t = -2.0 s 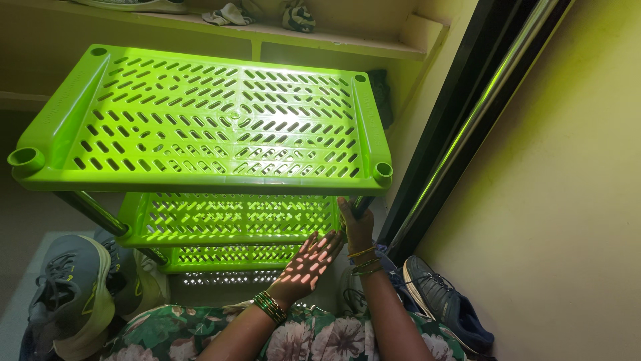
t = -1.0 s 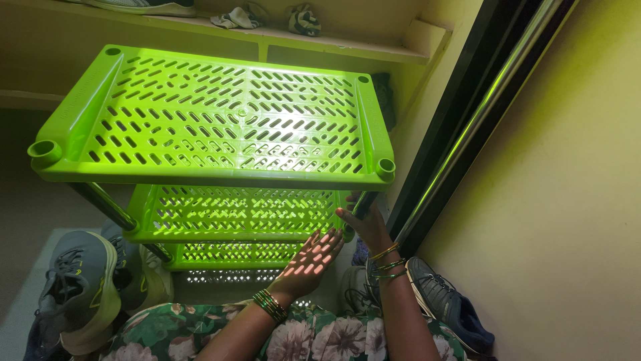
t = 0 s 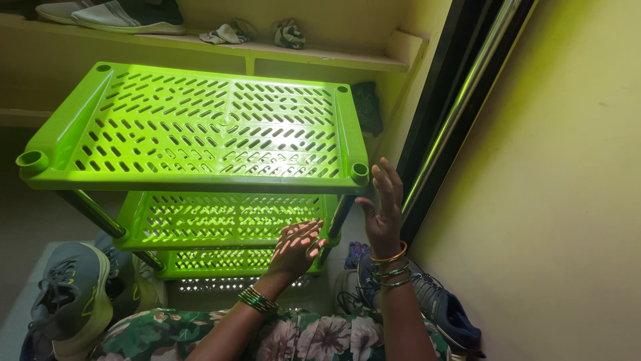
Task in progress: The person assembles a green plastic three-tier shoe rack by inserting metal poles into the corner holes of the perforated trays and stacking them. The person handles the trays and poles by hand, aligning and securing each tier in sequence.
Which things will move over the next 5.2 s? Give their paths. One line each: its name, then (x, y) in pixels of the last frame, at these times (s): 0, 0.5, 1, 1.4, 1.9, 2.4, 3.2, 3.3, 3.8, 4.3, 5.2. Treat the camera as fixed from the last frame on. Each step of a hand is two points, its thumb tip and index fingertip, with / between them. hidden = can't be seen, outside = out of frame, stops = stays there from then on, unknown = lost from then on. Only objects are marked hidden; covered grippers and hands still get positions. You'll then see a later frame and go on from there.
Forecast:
short dark rack pole: (342, 213) (341, 210) (345, 211) (348, 211) (357, 202) (334, 207) (299, 218) (294, 220) (278, 228) (272, 232) (267, 230)
left hand: (323, 245)/(322, 225) (353, 199)/(352, 189) (352, 202)/(359, 190) (356, 202)/(360, 191) (356, 209)/(354, 187) (339, 208)/(334, 194) (269, 212)/(265, 206) (267, 215)/(261, 208) (248, 230)/(234, 219) (253, 248)/(231, 229) (208, 247)/(173, 249)
right hand: (356, 199)/(374, 169) (358, 194)/(359, 169) (361, 195)/(357, 170) (360, 191)/(360, 170) (363, 187)/(363, 160) (370, 190)/(363, 161) (330, 209)/(343, 190) (324, 225)/(326, 211) (306, 237)/(305, 225) (299, 238)/(298, 226) (271, 243)/(262, 232)

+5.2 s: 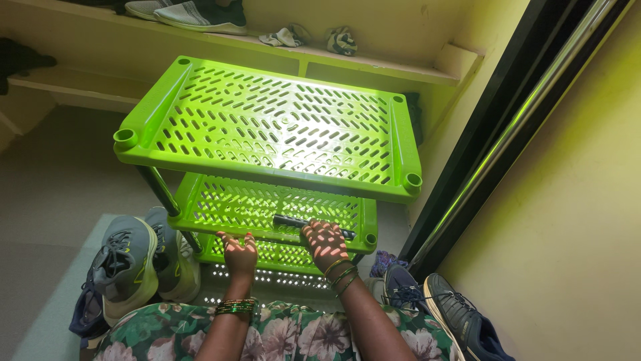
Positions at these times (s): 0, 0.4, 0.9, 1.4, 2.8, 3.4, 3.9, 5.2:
green plastic three-tier shoe rack: (280, 158) (305, 161) (309, 159) (309, 163) (299, 165) (299, 169) (306, 166) (313, 164)
short dark rack pole: (314, 227) (337, 224) (344, 220) (346, 221) (330, 224) stops
short dark rack pole: (157, 189) (157, 189) (157, 189) (157, 189) (166, 212) (154, 210) (158, 208) (173, 207)
left hand: (248, 235)/(217, 233) (275, 245)/(248, 236) (248, 238)/(234, 235) (240, 240)/(233, 241) (215, 236)/(193, 215) (210, 231)/(194, 212) (216, 236)/(205, 222) (219, 241)/(210, 229)
right hand: (310, 239)/(303, 228) (337, 232)/(329, 225) (328, 231)/(323, 222) (322, 227)/(318, 223) (209, 218)/(206, 188) (188, 216)/(187, 206) (171, 205)/(182, 212) (176, 217)/(196, 226)

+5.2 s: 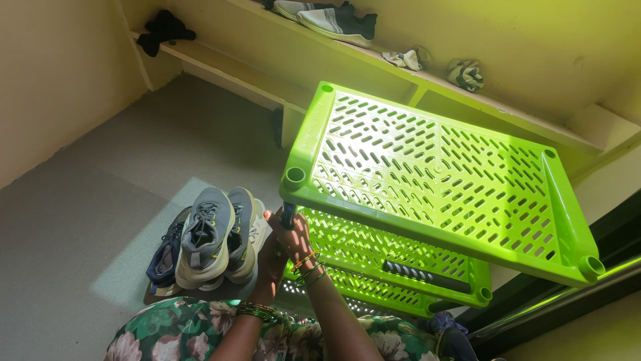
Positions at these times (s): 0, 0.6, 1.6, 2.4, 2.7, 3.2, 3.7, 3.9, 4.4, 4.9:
short dark rack pole: (287, 219) (286, 218) hidden hidden hidden (286, 221) (288, 230) (290, 232) (295, 242) (293, 242)
left hand: (289, 246)/(284, 231) (283, 233)/(277, 201) (295, 207)/(289, 178) (315, 217)/(302, 189) (303, 212)/(299, 187) (288, 202)/(286, 176) (290, 203)/(290, 175) (296, 208)/(295, 175) (296, 209)/(304, 182) (291, 215)/(303, 186)
right hand: (266, 216)/(280, 229) (278, 224)/(281, 210) (283, 210)/(281, 173) (288, 204)/(285, 172) (287, 207)/(285, 176) (289, 231)/(283, 225) (291, 219)/(300, 202) (294, 221)/(292, 207) (291, 217)/(290, 206) (297, 222)/(292, 202)

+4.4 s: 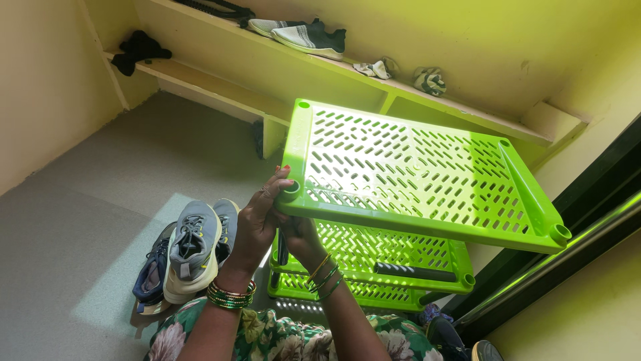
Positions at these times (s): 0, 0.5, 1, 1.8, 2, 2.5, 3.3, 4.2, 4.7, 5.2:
green plastic three-tier shoe rack: (401, 201) (400, 202) (397, 200) (401, 203) (398, 202) (399, 200) (398, 200) (403, 211) (398, 209) (390, 208)
short dark rack pole: (283, 241) (282, 241) (284, 241) (284, 246) (280, 241) (276, 261) (290, 257) (354, 238) (337, 246) (337, 246)
left hand: (284, 206)/(290, 180) (279, 213)/(290, 184) (280, 207)/(290, 179) (279, 213)/(293, 184) (281, 214)/(290, 183) (275, 206)/(290, 179) (282, 211)/(275, 175) (281, 219)/(274, 191) (284, 218)/(270, 189) (274, 204)/(263, 180)
right hand: (278, 217)/(277, 207) (284, 221)/(278, 203) (287, 213)/(276, 212) (289, 200)/(286, 220) (295, 208)/(279, 207) (260, 233)/(270, 242) (290, 227)/(287, 225) (360, 248)/(367, 239) (401, 239)/(406, 229) (444, 256)/(459, 247)

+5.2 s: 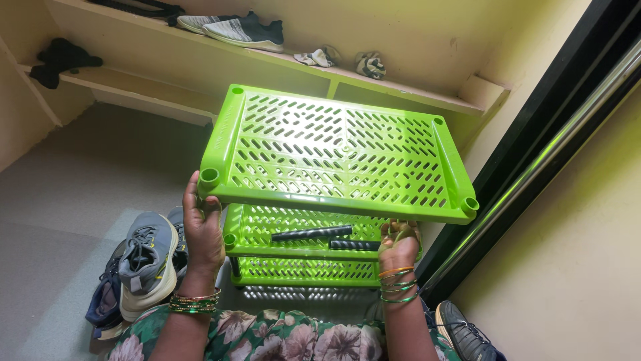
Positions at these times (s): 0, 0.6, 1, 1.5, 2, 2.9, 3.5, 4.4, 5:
green plastic three-tier shoe rack: (335, 185) (336, 187) (303, 180) (308, 185) (303, 180) (308, 187) (319, 178) (304, 174) (296, 177)
left hand: (213, 196)/(199, 173) (249, 211)/(248, 191) (239, 208)/(225, 178) (252, 203)/(231, 176) (267, 190)/(223, 172) (288, 240)/(265, 231) (299, 234)/(274, 217) (277, 239)/(260, 216) (259, 240)/(253, 219)
right hand: (396, 223)/(409, 212) (437, 222)/(430, 211) (382, 224)/(377, 214) (360, 234)/(365, 224) (376, 249)/(383, 232) (369, 256)/(382, 243) (348, 274)/(372, 263) (415, 221)/(405, 201) (370, 232)/(380, 211)

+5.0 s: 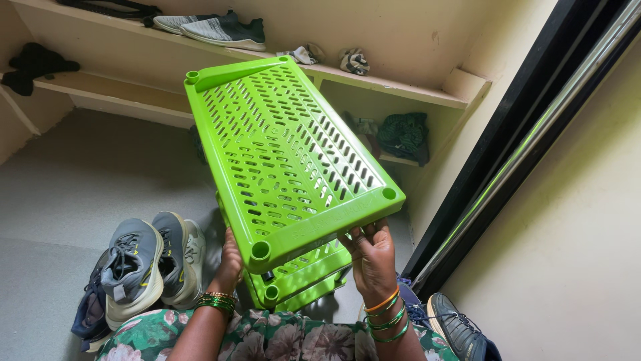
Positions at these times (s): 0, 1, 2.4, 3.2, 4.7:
green plastic three-tier shoe rack: (280, 175) (278, 175) (283, 186) (290, 180) (311, 178)
left hand: (248, 240)/(242, 220) (281, 245)/(294, 227) (249, 273)/(288, 265) (268, 254)/(219, 251) (209, 236)/(215, 248)
right hand: (354, 228)/(363, 206) (391, 224)/(380, 222) (343, 253)/(330, 235) (272, 253)/(270, 231) (322, 234)/(317, 235)

